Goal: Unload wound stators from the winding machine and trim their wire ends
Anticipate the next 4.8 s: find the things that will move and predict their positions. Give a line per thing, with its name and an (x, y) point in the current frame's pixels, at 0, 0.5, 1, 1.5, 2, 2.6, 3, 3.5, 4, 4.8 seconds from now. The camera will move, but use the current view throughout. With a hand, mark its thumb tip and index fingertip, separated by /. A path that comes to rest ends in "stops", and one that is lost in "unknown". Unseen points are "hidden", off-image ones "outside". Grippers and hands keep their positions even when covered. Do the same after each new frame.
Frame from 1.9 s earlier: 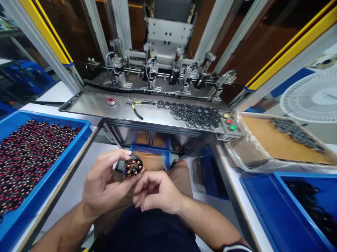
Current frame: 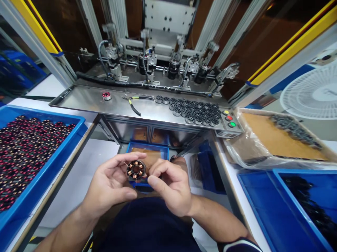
copper-wound stator: (136, 171) (134, 176) (135, 179) (131, 178) (131, 178) (128, 180) (127, 180) (132, 186) (136, 183) (138, 172)
left hand: (139, 189)/(139, 159) (138, 184)/(132, 163) (137, 185)/(133, 168) (137, 186)/(132, 166) (136, 185)/(133, 166) (133, 185)/(131, 165) (133, 185)/(129, 165) (137, 191)/(138, 169) (142, 194)/(142, 169) (129, 181)/(139, 166)
right hand: (149, 179)/(155, 185) (151, 168)/(151, 174) (153, 164)/(153, 170) (146, 181)/(148, 183) (150, 181)/(150, 181) (147, 183)/(144, 176) (146, 189)/(143, 190) (138, 210)/(135, 187) (149, 198)/(145, 195) (151, 175)/(148, 177)

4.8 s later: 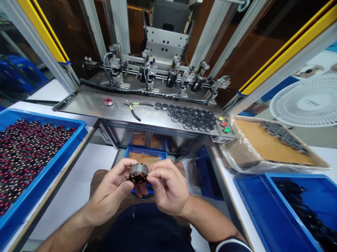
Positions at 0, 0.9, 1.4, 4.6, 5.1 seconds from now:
right hand: (151, 176)/(148, 178) (150, 183)/(148, 184) (152, 181)/(150, 182) unknown

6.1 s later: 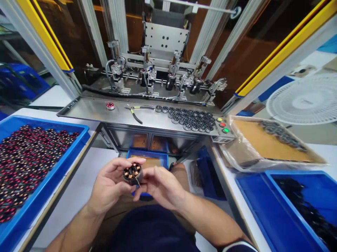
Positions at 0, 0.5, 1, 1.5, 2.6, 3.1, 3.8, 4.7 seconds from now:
copper-wound stator: (133, 174) (144, 180) (140, 176) (144, 187) (90, 179) (98, 172) (134, 164) (136, 168)
green and black wire cutters: (134, 112) (134, 112) (134, 112) (134, 112) (134, 112) (133, 111) (162, 183) (157, 191)
left hand: (132, 183)/(131, 167) (142, 191)/(142, 168) (141, 185)/(139, 169) (138, 197)/(149, 181) (97, 186)/(92, 168) (95, 173)/(95, 165) (138, 171)/(133, 153) (139, 176)/(136, 159)
right hand: (156, 170)/(134, 183) (149, 186)/(147, 171) (161, 171)/(162, 177) (162, 172)/(166, 177) unknown

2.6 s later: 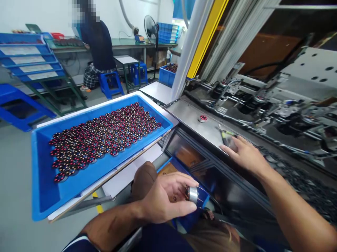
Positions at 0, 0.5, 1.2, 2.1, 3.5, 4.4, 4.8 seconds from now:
copper-wound stator: (192, 195) (199, 193) (253, 228) (254, 237) outside (253, 249) outside
green and black wire cutters: (226, 137) (227, 138) outside outside outside outside outside
left hand: (197, 210)/(199, 188) (196, 192)/(198, 184) (255, 243)/(256, 213) (252, 249)/(260, 225) outside (238, 242)/outside (225, 237)/outside

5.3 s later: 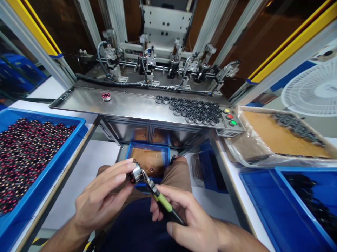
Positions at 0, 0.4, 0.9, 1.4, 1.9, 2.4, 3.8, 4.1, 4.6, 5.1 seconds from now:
copper-wound stator: (135, 172) (135, 171) (131, 169) (118, 174) (125, 173) (124, 174) (115, 167) (89, 179) outside outside
green and black wire cutters: (161, 200) (161, 196) (166, 184) (165, 180) (162, 180) (160, 181) (149, 172) (140, 107) (131, 98) (131, 98)
left hand: (126, 183)/(126, 174) (126, 182)/(127, 172) (128, 179)/(116, 162) (109, 174)/(123, 154) (128, 182)/(112, 163) (130, 183)/(109, 166) (118, 174)/(106, 160) (87, 184)/(88, 167) outside (10, 219)/(8, 205)
right hand: (172, 231)/(151, 189) (169, 227)/(148, 190) (168, 209)/(158, 177) (168, 203)/(159, 178) (167, 203)/(159, 176) (165, 204)/(157, 176) (158, 186)/(151, 163) (148, 117)/(145, 104) (134, 103)/(137, 94) (134, 103)/(137, 94)

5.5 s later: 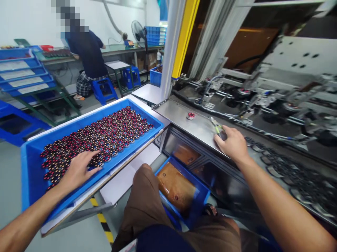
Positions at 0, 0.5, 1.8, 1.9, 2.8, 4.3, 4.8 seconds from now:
green and black wire cutters: (219, 130) (228, 133) (226, 136) (228, 137) (269, 161) stops
red-wound stator: (191, 115) (191, 115) (206, 136) (210, 158) (232, 240) (237, 243) (236, 245)
left hand: (101, 166)/(100, 153) (132, 142)/(133, 127) (219, 147)/(207, 121) (222, 170)/(212, 139) outside/(250, 214) outside/(255, 220) outside/(253, 226)
right hand: (215, 134)/(221, 127) (217, 134)/(222, 129) (216, 136)/(219, 134) (218, 136)/(221, 133) outside outside outside

